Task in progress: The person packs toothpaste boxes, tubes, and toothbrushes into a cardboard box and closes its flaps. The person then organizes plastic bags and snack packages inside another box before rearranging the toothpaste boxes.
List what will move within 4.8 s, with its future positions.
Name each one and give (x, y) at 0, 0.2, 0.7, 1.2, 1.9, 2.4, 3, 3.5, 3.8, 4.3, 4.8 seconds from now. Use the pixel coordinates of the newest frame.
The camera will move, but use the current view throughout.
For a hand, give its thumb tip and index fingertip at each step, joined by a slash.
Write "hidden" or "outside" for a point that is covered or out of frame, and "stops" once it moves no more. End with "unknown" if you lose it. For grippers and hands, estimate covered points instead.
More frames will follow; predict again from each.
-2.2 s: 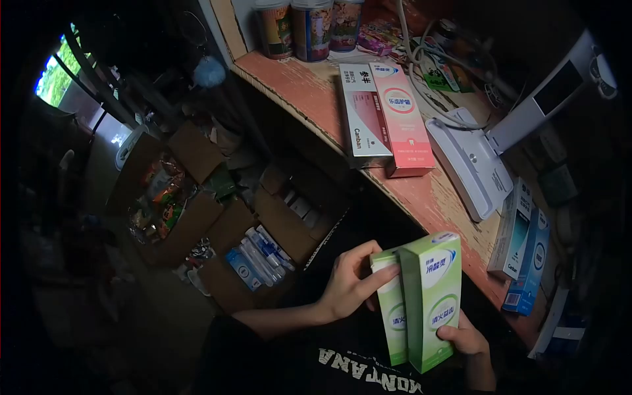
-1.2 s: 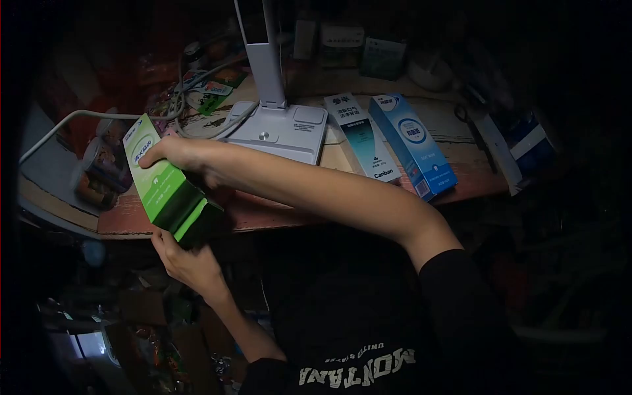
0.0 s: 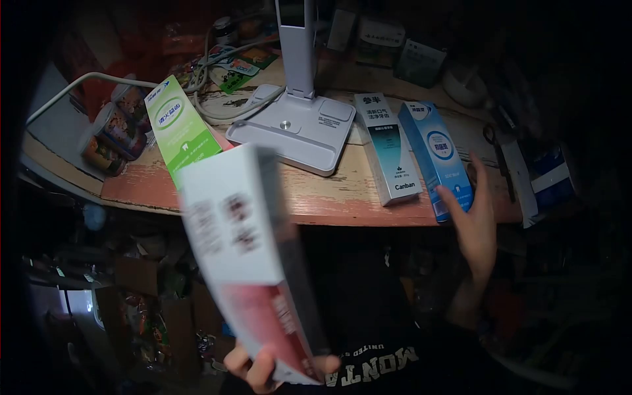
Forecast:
white and red toothpaste box: (255, 262) (396, 169) (395, 134) stops
blue toothpaste box: (436, 158) (441, 157) (487, 151) (149, 86) (161, 129) (184, 116) (177, 120) (169, 120) (181, 106) (149, 184) (173, 163)
blue toothpaste box: (238, 332) (238, 332) (238, 332) (238, 332) (225, 332) (244, 328) (200, 327) (130, 210) (165, 176) (159, 175) (154, 173)
left hand: (318, 353)/(254, 345) (423, 242)/(395, 214) (450, 216)/(402, 173) (193, 323)/(147, 321) (225, 324)/(220, 332) (256, 323)/(252, 337) (205, 327)/(208, 334) (137, 233)/(112, 233) (170, 196)/(144, 202) (117, 261)/(110, 216) (159, 206)/(141, 183)
right hand: (449, 184)/(477, 154) (439, 199)/(466, 170) (506, 221)/(520, 194) (109, 149)/(133, 93) (167, 166)/(163, 147) (195, 160)/(186, 102) (191, 188)/(209, 86) (149, 201)/(170, 110) (163, 173)/(167, 130) (153, 244)/(132, 207) (166, 192)/(182, 110)

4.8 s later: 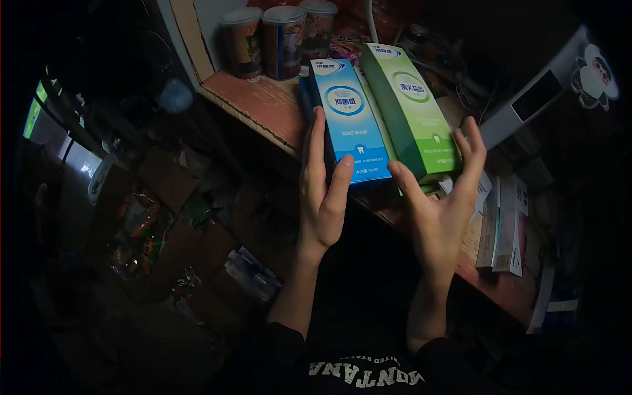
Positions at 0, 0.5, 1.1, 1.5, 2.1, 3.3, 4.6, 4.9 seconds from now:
blue toothpaste box: (348, 120) (303, 185) stops
bunch of packaged toothbrushes: (242, 279) (242, 279) (243, 282) (242, 281) (241, 279) (231, 292) stops
white and blue toothpaste tube: (250, 268) (250, 268) (250, 268) (250, 268) (250, 268) (240, 280) (211, 271) (211, 271)
small blue toothpaste tube: hidden hidden hidden hidden hidden (251, 266) (303, 256) (306, 250)
left hand: (350, 158)/(321, 115) (309, 165)/(295, 127) (251, 286)/(245, 293) (258, 280)/(243, 291) (254, 279)/(238, 289) (257, 290)/(254, 290) (247, 259)/(239, 265) (261, 261)/(250, 270)
right hand: (403, 162)/(479, 124) (368, 153)/(390, 128) (348, 292)/(346, 273) (317, 268)/(313, 250) (322, 258)/(319, 244) (316, 254)/(317, 239) (260, 257)/(264, 257) (265, 252)/(266, 253)

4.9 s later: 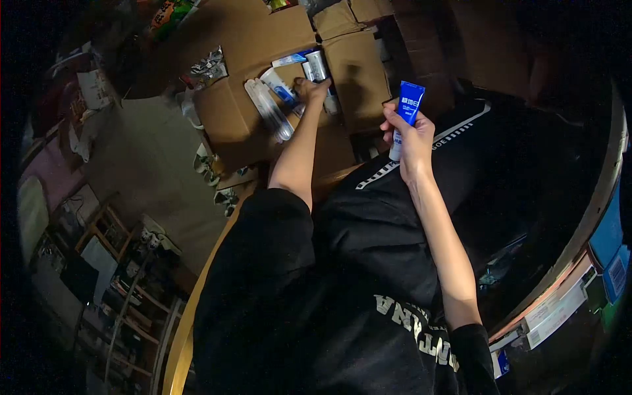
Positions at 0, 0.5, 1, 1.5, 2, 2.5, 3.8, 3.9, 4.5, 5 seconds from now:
white and blue toothpaste tube: (319, 74) (299, 91) (319, 113) (319, 113) (319, 113) (319, 113) (302, 89) (300, 93) (307, 73) (310, 78)
small blue toothpaste tube: (406, 118) (404, 119) (405, 112) (401, 110) (387, 106) (341, 132) (330, 71) stops
small blue toothpaste tube: (301, 81) (290, 93) (400, 133) (407, 135) (396, 123) (342, 138) (324, 72) stops
small blue toothpaste tube: (290, 59) (290, 59) (290, 59) (293, 63) (318, 62) (337, 128) (328, 72) stops
left hand: (327, 82)/(304, 84) (312, 97)/(286, 98) (383, 110)/(392, 117) (295, 73)/(294, 60) (324, 62)/(320, 55) (345, 117)/(346, 119) (307, 85)/(287, 87) (309, 96)/(291, 99) (311, 86)/(290, 74) (289, 106)/(274, 110)
right hand: (388, 109)/(386, 109) (390, 113)/(387, 113) (386, 104)/(382, 113) (391, 107)/(390, 114) (373, 112)/(377, 113) (339, 139)/(347, 130) (345, 121)/(348, 113) stops

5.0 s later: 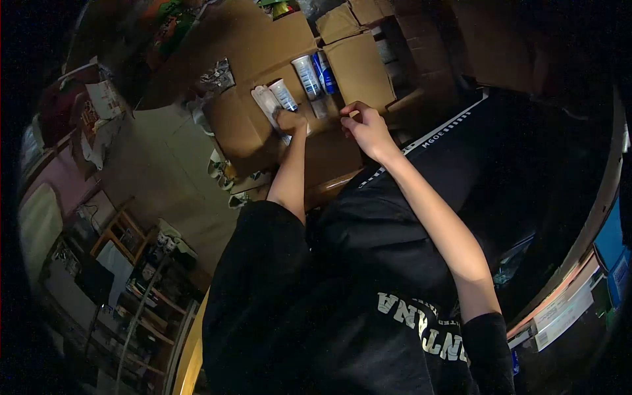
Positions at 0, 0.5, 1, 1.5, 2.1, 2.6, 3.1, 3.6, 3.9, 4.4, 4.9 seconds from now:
bunch of packaged toothbrushes: (269, 109) (269, 109) (269, 109) (270, 103) (276, 101) (279, 100) (288, 100) (290, 106) (287, 107) (279, 106) (306, 137)
white and blue toothpaste tube: (284, 98) (294, 83) (297, 83) (297, 93) stops
left hand: (295, 109)/(281, 113) (296, 82)/(284, 78) (305, 89)/(291, 93) (280, 104)/(262, 117) (292, 107)/(266, 102) (294, 109)/(270, 104) (296, 91)/(280, 93) (304, 100)/(292, 98) (297, 103)/(291, 98) (279, 104)/(280, 103) (309, 136)/(315, 121)

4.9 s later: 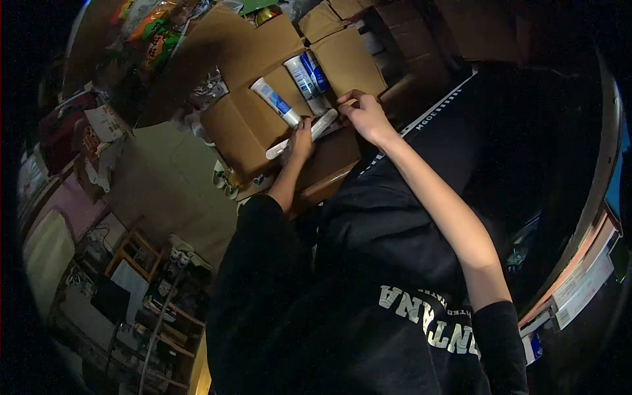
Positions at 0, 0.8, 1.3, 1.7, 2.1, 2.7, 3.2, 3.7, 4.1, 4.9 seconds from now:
bunch of packaged toothbrushes: (302, 134) (307, 133) (319, 125) (317, 128) (314, 130) stops
white and blue toothpaste tube: (275, 102) (275, 102) (275, 102) (275, 102) (275, 102) (275, 92) (291, 85) (279, 96) stops
white and blue toothpaste tube: (303, 81) (303, 81) (303, 81) (303, 81) (303, 81) (287, 88) (303, 78) stops
left hand: (307, 135)/(311, 120) (273, 137)/(265, 132) (300, 130)/(291, 134) (322, 128)/(320, 112) (328, 125)/(328, 110) (304, 101)/(269, 98) (312, 98)/(284, 90) (303, 90)/(284, 83) (290, 87)/(278, 80) unknown
right hand: (343, 106)/(342, 103) (339, 105)/(338, 103) (344, 105)/(345, 103) (341, 105)/(341, 103) (343, 105)/(342, 101) (339, 104)/(339, 103) (340, 105)/(339, 102) (380, 176)/(381, 162) (565, 360)/(575, 353) unknown

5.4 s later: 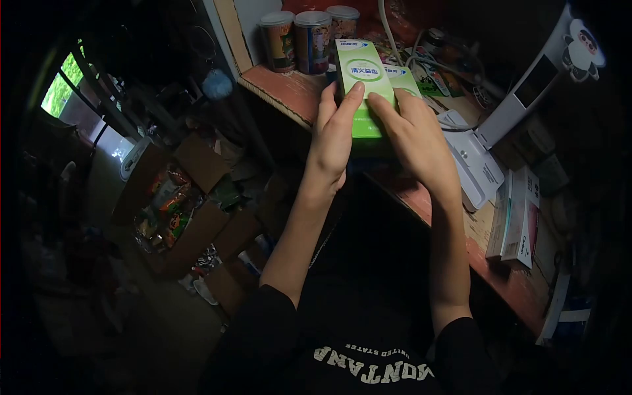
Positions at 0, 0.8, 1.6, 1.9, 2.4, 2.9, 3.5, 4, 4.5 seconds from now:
green toothpaste box: (365, 87) (381, 101) (361, 173) (200, 236) (245, 279) (253, 279) (254, 281) (258, 274) (259, 275)
green toothpaste box: (403, 89) (421, 120) (454, 152) (305, 199) (344, 221) (343, 235) (334, 250) (332, 256) (331, 257)
left hand: (356, 83)/(360, 82) (374, 100)/(376, 87) (266, 183)/(273, 143) (214, 249)/(202, 238) (249, 283)/(234, 282) (254, 278)/(246, 278) (256, 280)/(253, 280) (257, 270)/(257, 270) (253, 263)/(241, 270)
right hand: (366, 121)/(388, 98) (423, 115)/(414, 117) (343, 221)/(369, 142) (261, 225)/(268, 201) (291, 229)/(302, 216) (292, 235)/(301, 222) (289, 238)/(299, 227) (291, 240)/(303, 230) (292, 242)/(305, 231)

